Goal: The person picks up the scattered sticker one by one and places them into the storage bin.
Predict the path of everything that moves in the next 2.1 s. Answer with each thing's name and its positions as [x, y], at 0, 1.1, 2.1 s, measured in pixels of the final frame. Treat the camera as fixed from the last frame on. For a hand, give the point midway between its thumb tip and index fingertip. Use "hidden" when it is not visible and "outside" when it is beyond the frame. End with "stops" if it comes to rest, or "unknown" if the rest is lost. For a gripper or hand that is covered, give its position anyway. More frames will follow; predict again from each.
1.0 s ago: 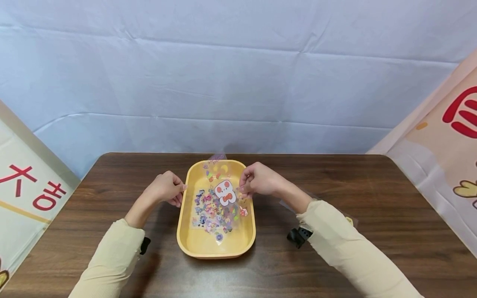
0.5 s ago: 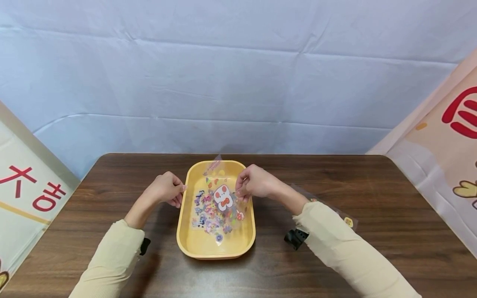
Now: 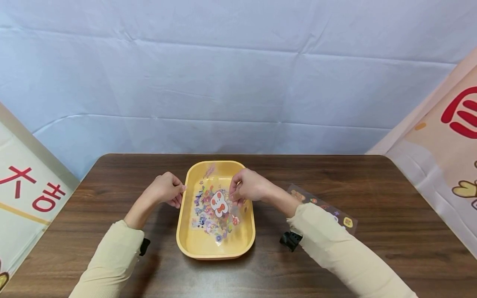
clear sticker sheet with white bunny and red bow: [218, 201] [219, 215] [219, 215]

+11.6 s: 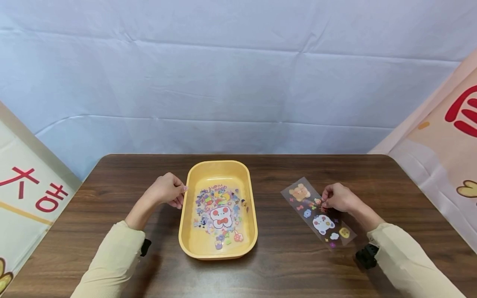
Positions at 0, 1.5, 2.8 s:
clear sticker sheet with orange and white bears: [317, 213] [302, 190] [273, 175]
right hand: [328, 204] [328, 184] [295, 167]

